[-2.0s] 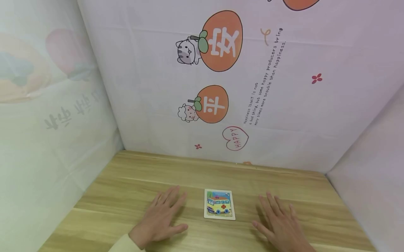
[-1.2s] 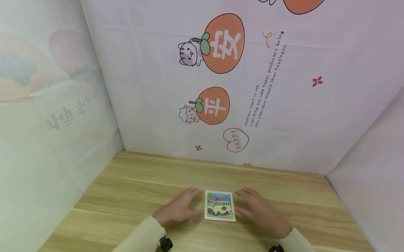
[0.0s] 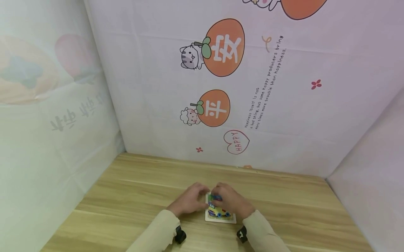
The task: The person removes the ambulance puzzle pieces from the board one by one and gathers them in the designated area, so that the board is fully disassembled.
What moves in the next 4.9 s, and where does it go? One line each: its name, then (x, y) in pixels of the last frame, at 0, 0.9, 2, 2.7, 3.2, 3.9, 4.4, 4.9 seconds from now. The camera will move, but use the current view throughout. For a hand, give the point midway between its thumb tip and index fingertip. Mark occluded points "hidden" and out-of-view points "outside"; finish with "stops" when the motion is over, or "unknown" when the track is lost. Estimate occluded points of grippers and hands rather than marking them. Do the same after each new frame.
green corner puzzle piece: (211, 198) (212, 198) (211, 198) (224, 193) (244, 189) (244, 190) (244, 190) hidden
right hand: (215, 201) (217, 200) (216, 194) (230, 189) (249, 185) (250, 187) (249, 187) (241, 191)

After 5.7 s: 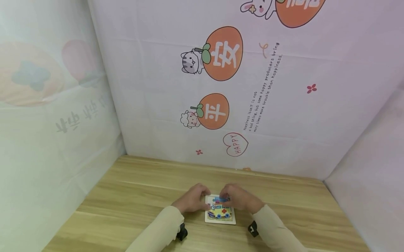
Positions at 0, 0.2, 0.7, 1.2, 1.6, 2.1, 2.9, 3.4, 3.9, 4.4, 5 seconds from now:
blue and red puzzle piece: (219, 200) (219, 200) (219, 201) (218, 200) (219, 200) (218, 200) (219, 200) (229, 198) (252, 196) (261, 195) (259, 194)
right hand: (225, 203) (225, 203) (225, 203) (225, 202) (226, 202) (227, 201) (226, 197) (237, 196) (259, 195) (267, 193) (265, 193)

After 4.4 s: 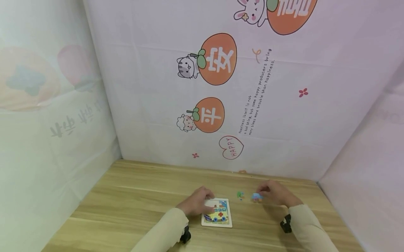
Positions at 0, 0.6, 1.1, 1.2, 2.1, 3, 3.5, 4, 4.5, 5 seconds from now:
blue corner puzzle piece: (223, 204) (223, 204) (223, 204) (223, 204) (223, 204) (223, 204) (224, 205) (225, 205) (224, 203) (232, 203)
right hand: (262, 195) (261, 194) (259, 194) (258, 194) (234, 201) (228, 206) (229, 206) (230, 206) (229, 201) (237, 200)

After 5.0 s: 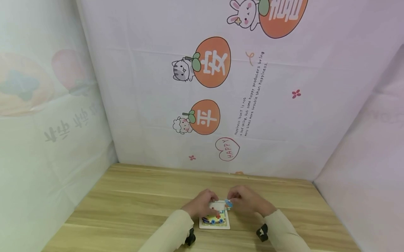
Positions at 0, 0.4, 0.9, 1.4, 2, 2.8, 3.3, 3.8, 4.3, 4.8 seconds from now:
blue corner puzzle piece: (229, 204) (252, 200) (270, 200) stops
left hand: (223, 208) (223, 208) (223, 208) (223, 208) (223, 208) (216, 203) (207, 209) (209, 212) stops
right hand: (233, 201) (257, 199) (274, 198) (274, 195) (273, 196) (246, 197) (215, 210) (210, 215) stops

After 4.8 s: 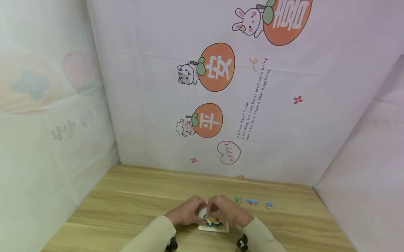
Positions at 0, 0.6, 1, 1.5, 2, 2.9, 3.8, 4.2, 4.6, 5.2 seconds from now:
ambulance windshield puzzle piece: (209, 213) (226, 208) (243, 207) (242, 213) stops
right hand: (212, 215) (232, 207) (249, 205) (248, 212) (246, 211) (231, 207) (218, 214) (219, 214) (218, 212) (222, 207)

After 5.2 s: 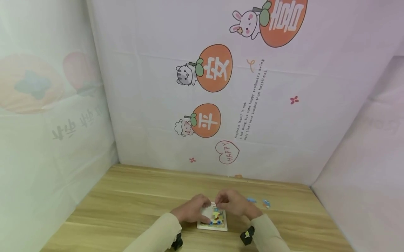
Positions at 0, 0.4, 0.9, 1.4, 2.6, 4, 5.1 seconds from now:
yellow ambulance window puzzle piece: (215, 211) (231, 211) (252, 211) (256, 214) (253, 213) hidden hidden
left hand: (215, 214) (215, 213) (215, 213) (215, 214) (215, 214) (216, 214) (224, 216)
right hand: (221, 206) (235, 204) (256, 204) (260, 208) (254, 206) (223, 217) (223, 214)

